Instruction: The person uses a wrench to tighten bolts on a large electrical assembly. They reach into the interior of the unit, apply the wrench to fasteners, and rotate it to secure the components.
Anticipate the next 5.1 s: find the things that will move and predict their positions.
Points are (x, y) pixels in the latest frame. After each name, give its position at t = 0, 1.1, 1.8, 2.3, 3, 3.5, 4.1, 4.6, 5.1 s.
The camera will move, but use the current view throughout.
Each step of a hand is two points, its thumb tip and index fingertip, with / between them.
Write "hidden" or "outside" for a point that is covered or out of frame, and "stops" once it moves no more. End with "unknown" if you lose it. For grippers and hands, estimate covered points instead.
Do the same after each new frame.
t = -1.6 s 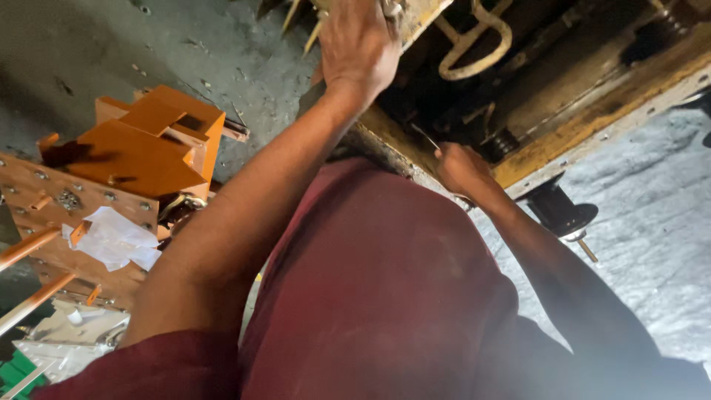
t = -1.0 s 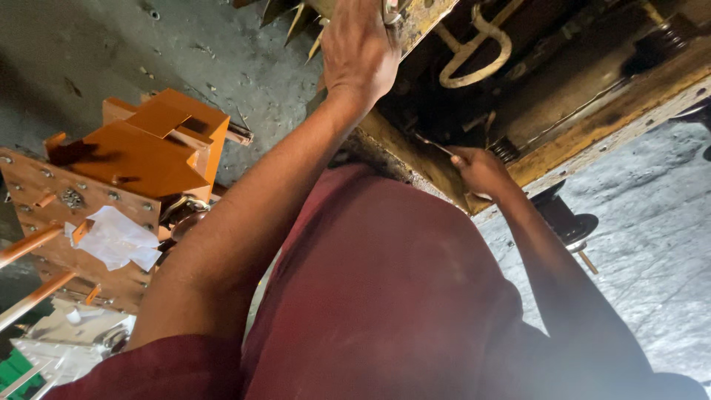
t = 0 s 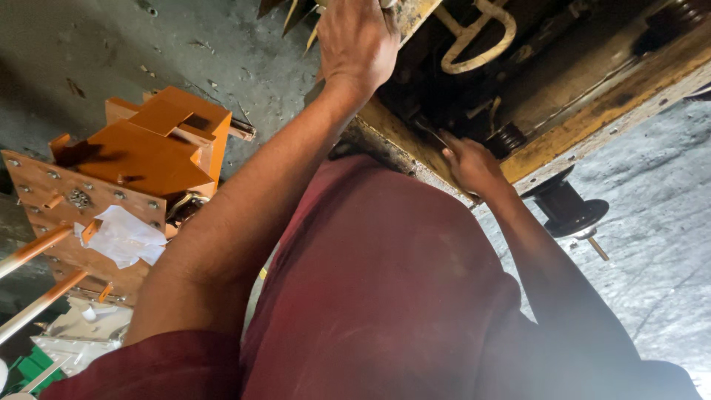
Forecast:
steel open-end wrench: (440, 139) (438, 144) (449, 137) (445, 137) (439, 143) (455, 135) (437, 134) stops
left hand: (383, 7)/outside (385, 9)/outside (382, 7)/outside (383, 8)/outside (387, 16)/outside (374, 5)/outside outside/(360, 1) unknown
right hand: (444, 150)/(443, 130) (444, 150)/(449, 156) (456, 145)/(452, 135) (450, 142)/(449, 132) (444, 154)/(448, 156) (460, 141)/(462, 143) (449, 146)/(441, 128) (443, 145)/(442, 132) (444, 139)/(447, 152)

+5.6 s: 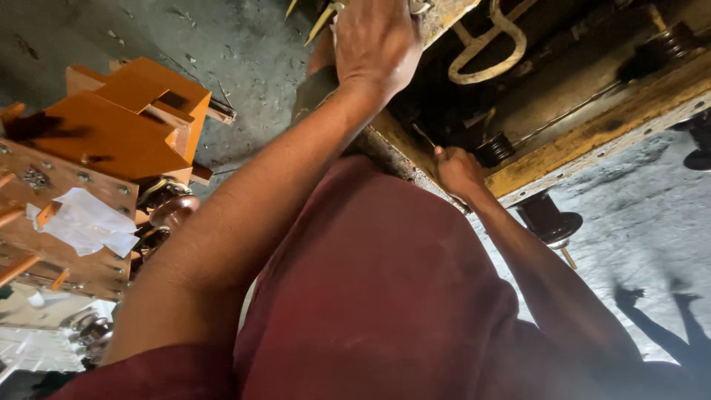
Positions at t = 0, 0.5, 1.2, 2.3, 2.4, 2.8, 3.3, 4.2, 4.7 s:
steel open-end wrench: (430, 142) (430, 141) (434, 133) (428, 134) (428, 136) (430, 137) (434, 139) (459, 90) (438, 80)
steel double-ended wrench: (416, 8) (418, 1) hidden outside outside outside (427, 1) (412, 146) (432, 152)
left hand: (402, 14)/outside (403, 18)/outside outside (397, 3)/outside (400, 5)/outside (399, 6)/outside (408, 11)/outside (403, 96)/(425, 130) (422, 97)/(481, 106)
right hand: (438, 146)/(442, 160) (436, 144)/(442, 157) (451, 145)/(442, 125) (434, 135)/(438, 149) (434, 135)/(439, 151) (436, 138)/(441, 157) (438, 140)/(445, 160) (463, 133)/(460, 104) (454, 138)/(450, 120)

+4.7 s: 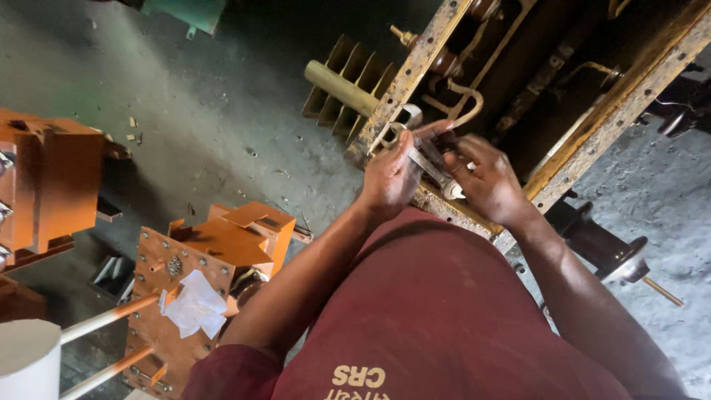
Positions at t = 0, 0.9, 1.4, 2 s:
steel double-ended wrench: (425, 164) (458, 157) (453, 154) (451, 160)
left hand: (404, 126)/(449, 124) (396, 82)/(384, 97) (399, 86)/(388, 85) (400, 91)/(390, 93)
right hand: (444, 157)/(442, 151) (463, 158)/(472, 157) (461, 153)/(464, 151) (457, 162)/(466, 162)

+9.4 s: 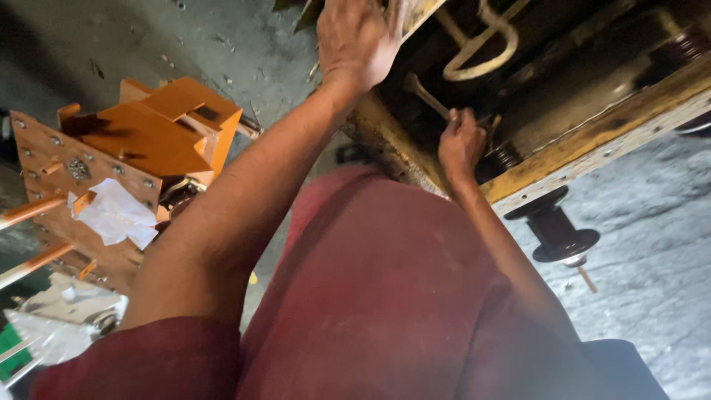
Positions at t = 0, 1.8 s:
left hand: outside/(380, 4) (277, 135)/(273, 125)

